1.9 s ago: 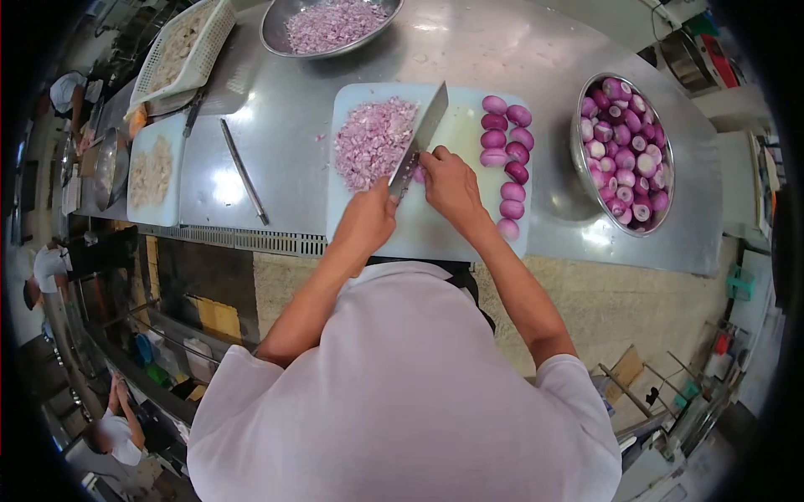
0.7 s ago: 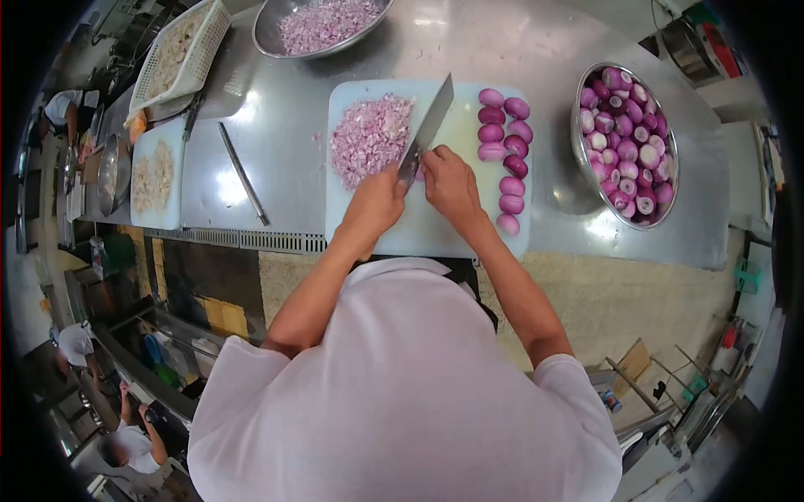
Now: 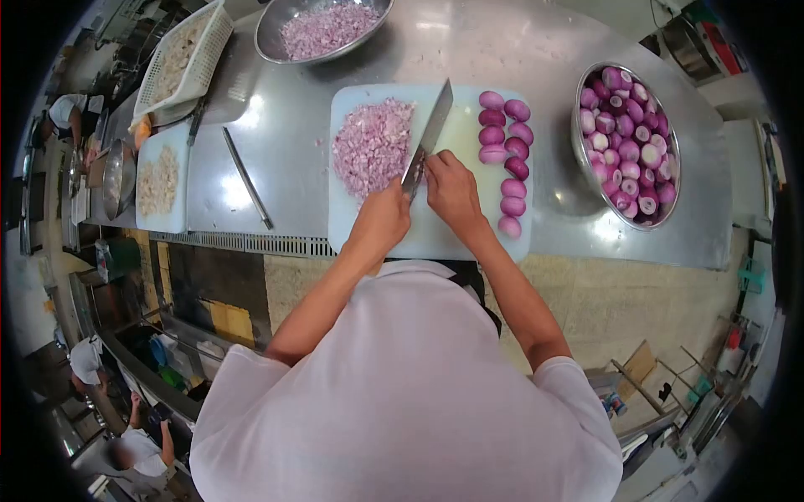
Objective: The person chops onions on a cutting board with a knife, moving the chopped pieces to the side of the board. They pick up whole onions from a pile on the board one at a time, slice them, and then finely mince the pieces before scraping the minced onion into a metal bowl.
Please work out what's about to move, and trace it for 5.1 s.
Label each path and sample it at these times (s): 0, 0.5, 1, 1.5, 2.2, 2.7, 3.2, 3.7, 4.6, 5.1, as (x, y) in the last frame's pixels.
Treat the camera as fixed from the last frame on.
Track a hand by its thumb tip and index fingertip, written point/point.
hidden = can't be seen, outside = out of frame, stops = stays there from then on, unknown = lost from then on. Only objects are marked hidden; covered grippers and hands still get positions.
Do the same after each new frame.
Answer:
large kitchen knife: (427, 138) (424, 134) (435, 147) (439, 151) (428, 144) (418, 140) (437, 142) (423, 142) (440, 141) (449, 142)
partly cut red onion: (425, 174) (430, 175) (425, 181) (426, 183) (425, 182) (424, 178) (425, 180) (425, 181) (430, 189) (434, 193)
left hand: (406, 189)/(400, 186) (401, 188)/(394, 183) (397, 204)/(395, 194) (403, 204)/(402, 197) (392, 202)/(391, 196) (385, 198)/(385, 187) (402, 199)/(400, 193) (396, 195)/(392, 185) (413, 193)/(408, 188) (421, 191)/(417, 188)
right hand: (431, 169)/(431, 167) (441, 169)/(438, 164) (432, 180)/(431, 172) (435, 178)/(434, 174) (434, 181)/(430, 176) (433, 175)/(429, 172) (432, 175)/(430, 172) (437, 174)/(431, 170) (443, 183)/(439, 182) (445, 188)/(443, 187)

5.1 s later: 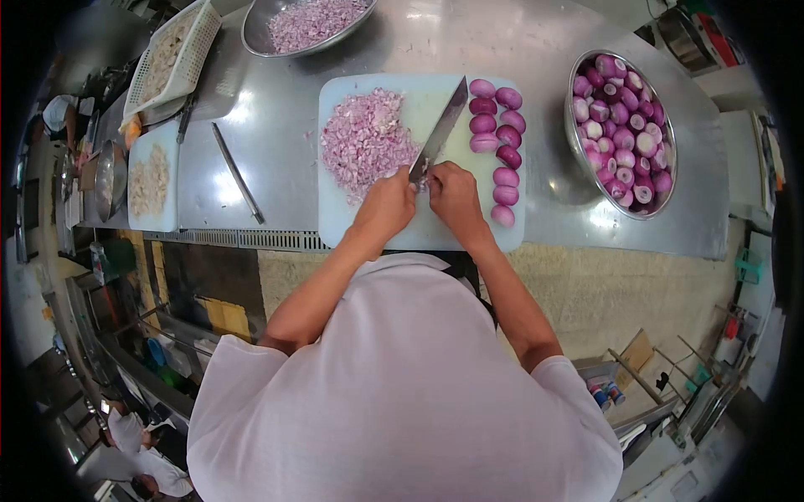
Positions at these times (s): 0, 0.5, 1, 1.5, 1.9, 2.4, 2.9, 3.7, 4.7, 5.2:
large kitchen knife: (438, 131) (430, 132) (440, 136) (442, 133) (434, 146) (378, 152) (375, 147) (407, 153) (409, 161) (418, 159)
pale pink onion half: (502, 216) (502, 216) (502, 216) (502, 216) (502, 216) (500, 215) (424, 172) (417, 155) stops
pile of minced onion: (366, 139) (366, 139) (366, 139) (366, 139) (366, 139) (352, 133) (350, 129) (364, 136) stops
left hand: (411, 182)/(407, 178) (402, 187)/(397, 182) (415, 191)/(406, 186) (421, 191)/(411, 183) (404, 201)/(397, 192) (346, 203)/(342, 193) (345, 195)/(339, 187) (376, 202)/(374, 194) (378, 209)/(376, 197) (379, 215)/(379, 206)
right hand: (436, 177)/(433, 177) (433, 182)/(430, 180) (477, 179)/(477, 174) (502, 177)/(506, 172) (511, 186)/(513, 177) (504, 224)/(509, 212) (432, 177)/(432, 168) (420, 152)/(418, 150) (425, 157)/(425, 153) (429, 161)/(428, 158)

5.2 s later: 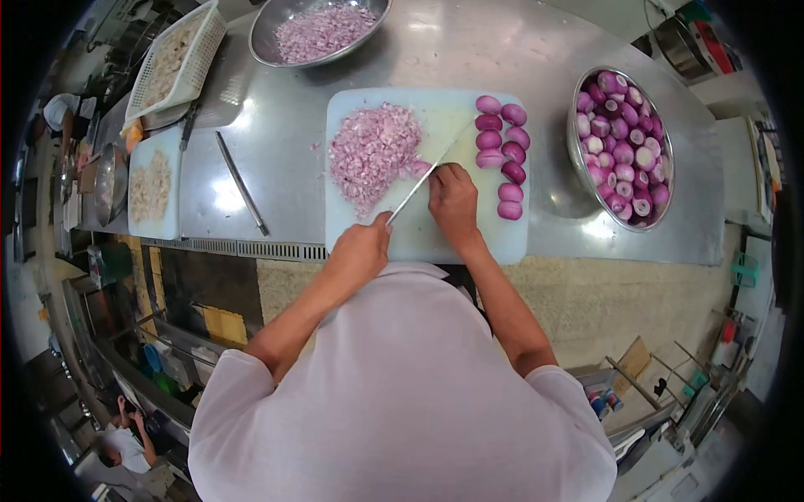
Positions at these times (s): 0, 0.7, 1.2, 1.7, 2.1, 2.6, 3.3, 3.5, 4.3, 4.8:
large kitchen knife: (427, 174) (411, 169) (421, 174) (425, 178) (413, 176) (421, 184) (428, 191) (436, 199) (411, 175) (419, 175)
light purple onion half: (490, 159) (490, 159) (490, 159) (490, 159) (490, 159) (490, 159) (490, 159) (489, 158) (428, 166) (428, 170)
right hand: (437, 176)/(436, 174) (438, 173)/(436, 170) (438, 172)/(435, 168) (440, 171)/(438, 168) (441, 173)/(437, 169) (444, 173)/(442, 171) (494, 167)/(492, 161) (505, 159)/(503, 146) (435, 172)/(431, 167) (435, 175)/(433, 169)

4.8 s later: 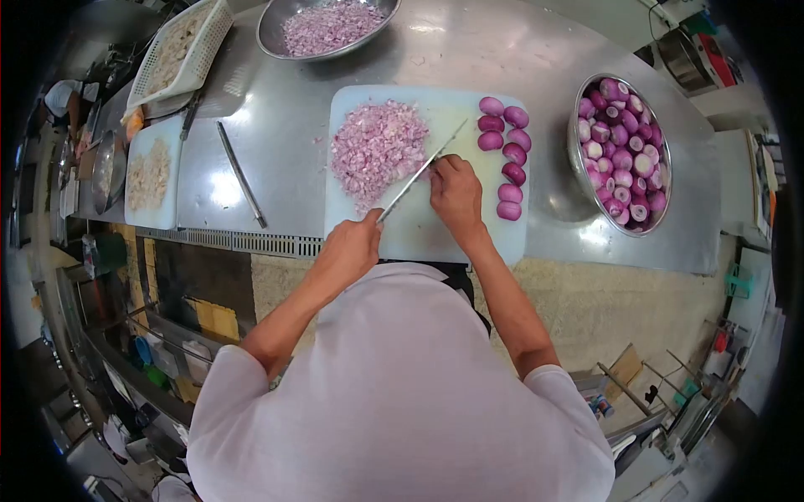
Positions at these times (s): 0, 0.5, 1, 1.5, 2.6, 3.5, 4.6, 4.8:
large kitchen knife: (421, 172) (427, 175) (424, 185) (416, 174) (428, 181) (418, 186) (424, 191) (425, 190)
light purple onion half: (430, 168) (428, 167) (432, 170) (434, 171) (438, 171) (437, 173) (444, 176) (444, 176)
right hand: (437, 173)/(436, 166) (441, 172)/(440, 166) (444, 178)/(444, 175) (445, 178)/(443, 173) (450, 177)/(447, 174) (448, 179)/(447, 175) (455, 181)/(455, 180) (455, 180)/(455, 180)

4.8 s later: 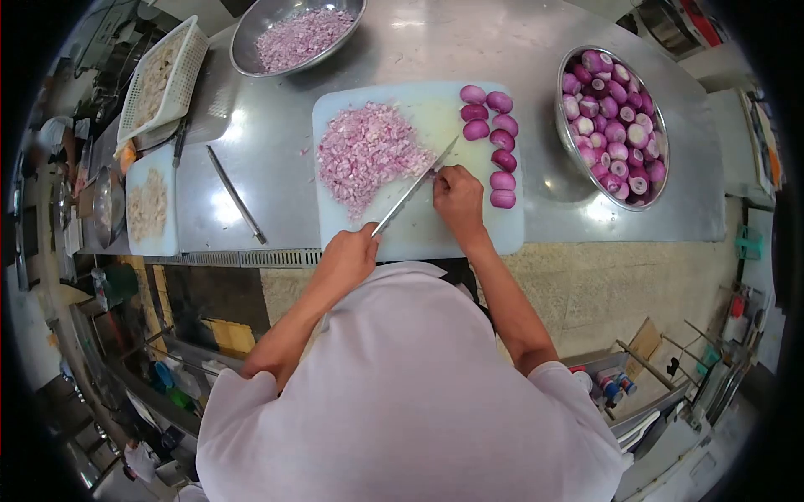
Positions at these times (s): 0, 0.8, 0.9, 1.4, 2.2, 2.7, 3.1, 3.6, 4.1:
large kitchen knife: (413, 188) (393, 161) (418, 191) (399, 165) (408, 177) (400, 170) (411, 173) (410, 181) (412, 180)
purple onion half: (476, 131) (476, 131) (472, 131) (422, 172) (425, 177) (425, 179) (427, 173) stops
left hand: (379, 235)/(375, 229) (368, 214)/(362, 218) (380, 237)/(375, 236) (367, 220)/(364, 213) (367, 230)/(368, 221) (362, 223)/(362, 214) (367, 222)/(365, 215) (368, 231)/(370, 217) (370, 231)/(370, 222)
right hand: (443, 175)/(443, 175) (489, 131)/(492, 125) (483, 130)/(483, 118) (423, 171)/(425, 164) (430, 170)/(431, 168) (431, 178)/(428, 172) (434, 169)/(430, 164) (432, 171)/(429, 170) (434, 173)/(433, 170)

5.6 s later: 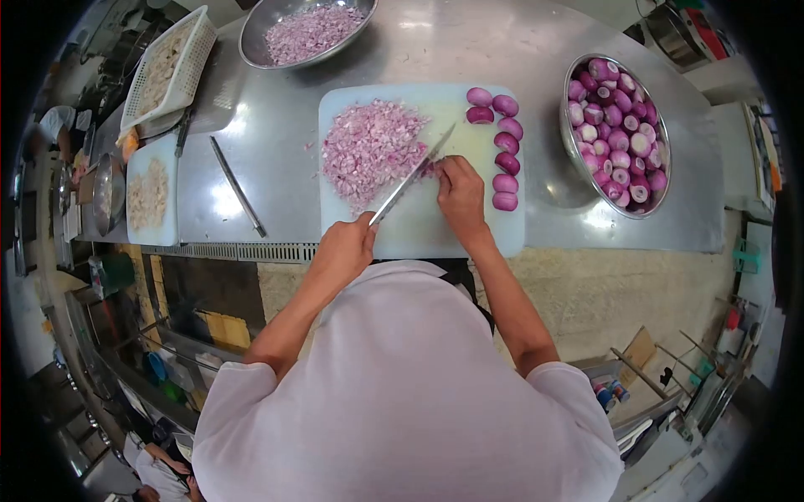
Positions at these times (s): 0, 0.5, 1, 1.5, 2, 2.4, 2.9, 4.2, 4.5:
large kitchen knife: (412, 176) (408, 176) (414, 183) (418, 187) (386, 168) (381, 170) (407, 173) (421, 176) (421, 178)
dark purple onion half: (480, 115) (480, 115) (480, 115) (480, 115) (480, 115) (464, 131) (428, 160) stops
left hand: (376, 228)/(373, 221) (370, 230)/(370, 218) (375, 231)/(372, 223) (379, 234)/(377, 228) (354, 219)/(350, 219) (357, 222)/(354, 224) (373, 222)/(369, 216) (380, 229)/(379, 222) (376, 224)/(375, 219)
right hand: (444, 171)/(443, 168) (434, 174)/(434, 170) (435, 173)/(435, 170) (438, 179)/(440, 177) (502, 129)/(500, 123) (470, 131)/(463, 121) (436, 166)/(433, 156) (443, 170)/(442, 166) (444, 170)/(443, 166)

